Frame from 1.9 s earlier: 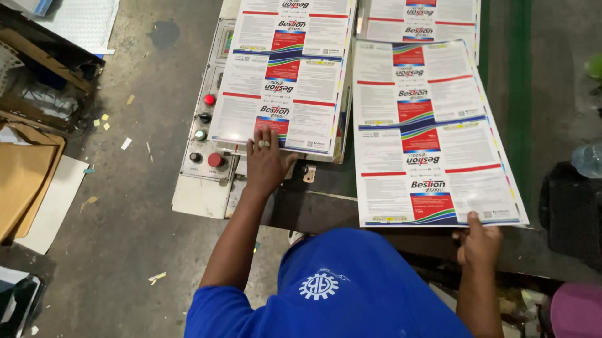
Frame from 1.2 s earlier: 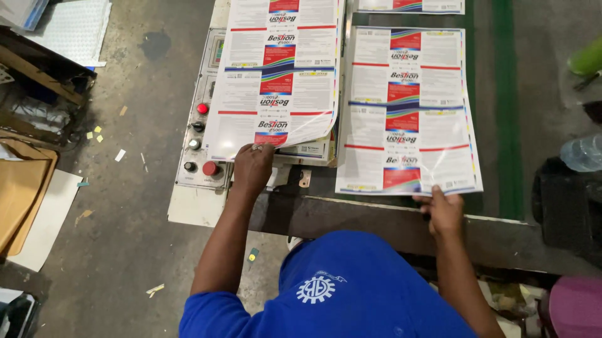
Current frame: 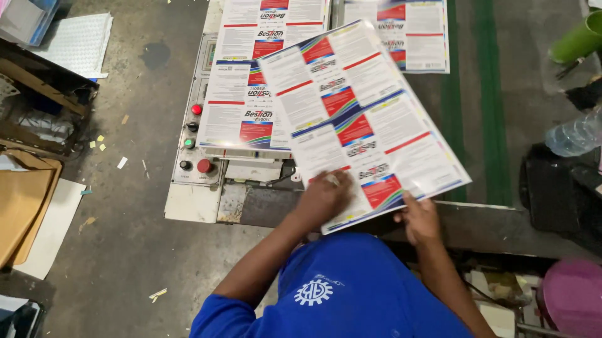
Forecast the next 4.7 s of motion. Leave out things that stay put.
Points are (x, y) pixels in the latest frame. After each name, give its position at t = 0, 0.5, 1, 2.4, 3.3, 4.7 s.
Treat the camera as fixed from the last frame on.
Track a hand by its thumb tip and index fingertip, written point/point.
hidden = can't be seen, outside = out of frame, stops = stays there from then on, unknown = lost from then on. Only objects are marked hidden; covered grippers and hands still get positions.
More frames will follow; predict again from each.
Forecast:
printed Bestion label sheet: (348, 115) (403, 126) (388, 78) (394, 4) hidden hidden
printed Bestion label sheet: (254, 64) (254, 64) (259, 66) (374, 82) (399, 4) (399, 4)
printed Bestion label sheet: hidden hidden hidden (268, 56) (266, 72) (400, 109)
left hand: (349, 197)/(348, 180) (290, 159)/(279, 140) (285, 158)/(279, 142) (311, 151)/(295, 121) (280, 154)/(279, 149) (281, 156)/(283, 151)
right hand: (403, 192)/(398, 189) (436, 206)/(434, 203) (404, 144)/(400, 141) (429, 180)/(429, 174) (429, 129)/(424, 128) (459, 193)/(459, 187)

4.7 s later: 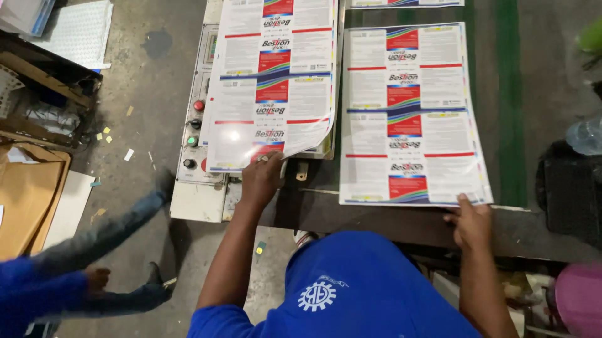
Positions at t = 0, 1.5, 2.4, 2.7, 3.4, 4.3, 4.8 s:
printed Bestion label sheet: (404, 111) outside hidden hidden hidden hidden hidden
printed Bestion label sheet: (274, 76) (374, 131) (387, 55) outside outside outside hidden
printed Bestion label sheet: hidden (248, 69) (250, 84) (274, 107) (385, 119) (395, 69) outside
printed Bestion label sheet: hidden hidden hidden (211, 86) (211, 86) (266, 78) (277, 89)
left hand: (280, 162)/(282, 157) (270, 164)/(263, 144) (248, 167)/(251, 158) (303, 194)/(311, 178) (292, 167)/(274, 140) (266, 160)/(269, 153) (319, 181)/(325, 165)
right hand: (464, 196)/(464, 189) (453, 219)/(455, 213) (427, 120)/(418, 121) (375, 178)/(372, 167) (448, 201)/(447, 197) (438, 137)/(436, 132) (366, 180)/(364, 166)

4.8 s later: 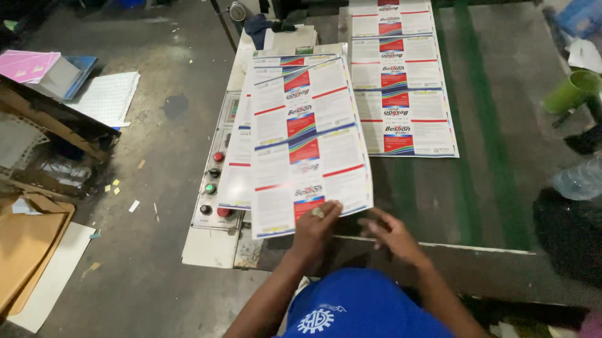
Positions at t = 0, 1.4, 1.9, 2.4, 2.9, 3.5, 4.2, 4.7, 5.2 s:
printed Bestion label sheet: (302, 139) (399, 126) (394, 91) (394, 91) (394, 91) hidden hidden hidden hidden
printed Bestion label sheet: (241, 131) (282, 127) (314, 157) (403, 163) (405, 166) (393, 94) (393, 94) (393, 94) hidden
printed Bestion label sheet: hidden hidden (246, 121) (246, 121) (289, 116) (318, 144) (393, 169) (410, 184) (402, 142)
printed Bestion label sheet: hidden hidden hidden hidden hidden (274, 122) (274, 122) (301, 126) (305, 138)
left hand: (333, 222)/(339, 206) (272, 197)/(273, 189) (372, 242)/(373, 225) (297, 199)/(289, 179) (282, 186)/(280, 184) (340, 232)/(344, 218) (304, 208)/(288, 183) (287, 186)/(286, 182) (294, 208)/(296, 202)
right hand: (375, 221)/(372, 208) (440, 197)/(437, 194) (383, 225)/(376, 220) (468, 255)/(467, 249) (448, 253)/(444, 247) (411, 233)/(411, 222) (466, 261)/(464, 253) (466, 281)/(463, 273) (440, 217)/(438, 214)

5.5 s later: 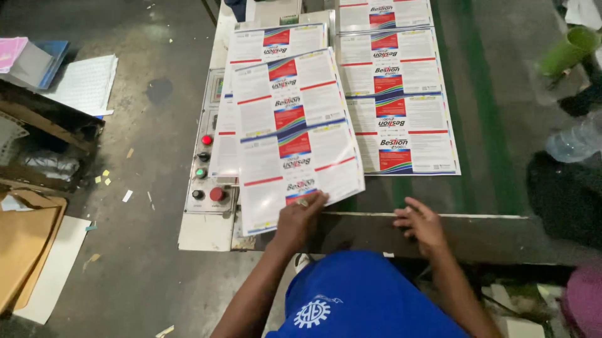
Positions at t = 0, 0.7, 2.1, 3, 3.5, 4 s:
printed Bestion label sheet: (292, 131) (388, 152) (393, 81) (393, 81) hidden hidden
printed Bestion label sheet: (227, 99) (227, 99) (320, 138) (404, 157) (398, 126) (403, 83)
printed Bestion label sheet: hidden hidden (244, 95) (280, 104) (284, 113) (326, 130)
left hand: (317, 211)/(325, 196) (302, 194)/(284, 168) (369, 227)/(371, 210) (281, 169)/(282, 168) (294, 189)/(294, 185) (358, 213)/(363, 201)
right hand: (407, 209)/(408, 199) (458, 234)/(457, 229) (381, 217)/(375, 214) (468, 254)/(464, 248) (447, 210)/(443, 205) (402, 221)/(396, 210)

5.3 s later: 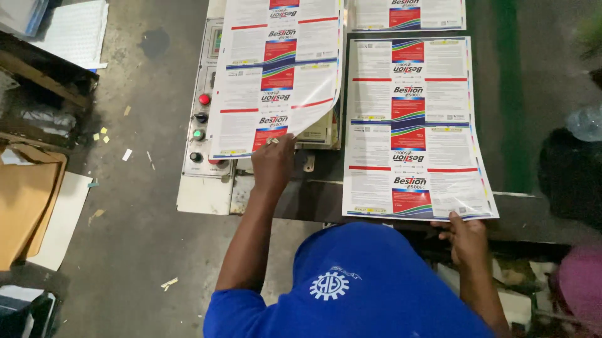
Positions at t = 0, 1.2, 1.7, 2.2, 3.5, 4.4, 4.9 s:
printed Bestion label sheet: (408, 123) outside outside outside hidden hidden hidden
printed Bestion label sheet: (278, 64) (347, 70) (405, 108) (399, 102) outside outside hidden
printed Bestion label sheet: hidden (258, 48) (265, 49) (269, 57) (387, 90) (388, 72) (369, 2)
printed Bestion label sheet: hidden hidden hidden hidden (264, 45) (270, 60) (291, 82)
left hand: (292, 145)/(291, 138) (316, 148)/(309, 131) (289, 147)/(284, 134) (286, 138)/(284, 139) (298, 154)/(275, 122) (287, 143)/(288, 137) (346, 170)/(347, 157)
right hand: (452, 214)/(448, 207) (414, 163)/(412, 156) (465, 201)/(464, 196) (450, 193)/(447, 187) (451, 185)/(449, 179) (438, 160)/(438, 155) (377, 179)/(372, 167)

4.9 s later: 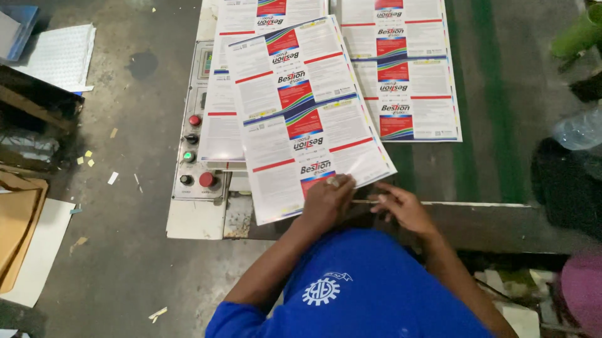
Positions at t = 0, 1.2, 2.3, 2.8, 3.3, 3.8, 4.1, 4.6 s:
printed Bestion label sheet: (300, 110) (400, 132) (377, 20) (377, 20) (377, 20) (377, 20) hidden hidden
printed Bestion label sheet: (222, 75) (270, 82) (314, 117) (390, 117) (398, 124) (408, 125) (400, 114) (386, 29)
printed Bestion label sheet: hidden hidden (222, 77) (222, 77) (265, 84) (265, 88) (265, 88) (270, 81)
left hand: (352, 191)/(352, 179) (284, 150)/(282, 148) (361, 196)/(358, 184) (305, 168)/(289, 144) (282, 158)/(281, 162) (288, 174)/(287, 170) (287, 173)/(287, 168) (288, 179)/(289, 165)
right hand: (381, 197)/(375, 186) (453, 221)/(449, 216) (399, 186)/(394, 185) (462, 199)/(459, 194) (462, 207)/(458, 203) (476, 209)/(474, 204) (462, 192)/(461, 187) (433, 86)/(429, 85)

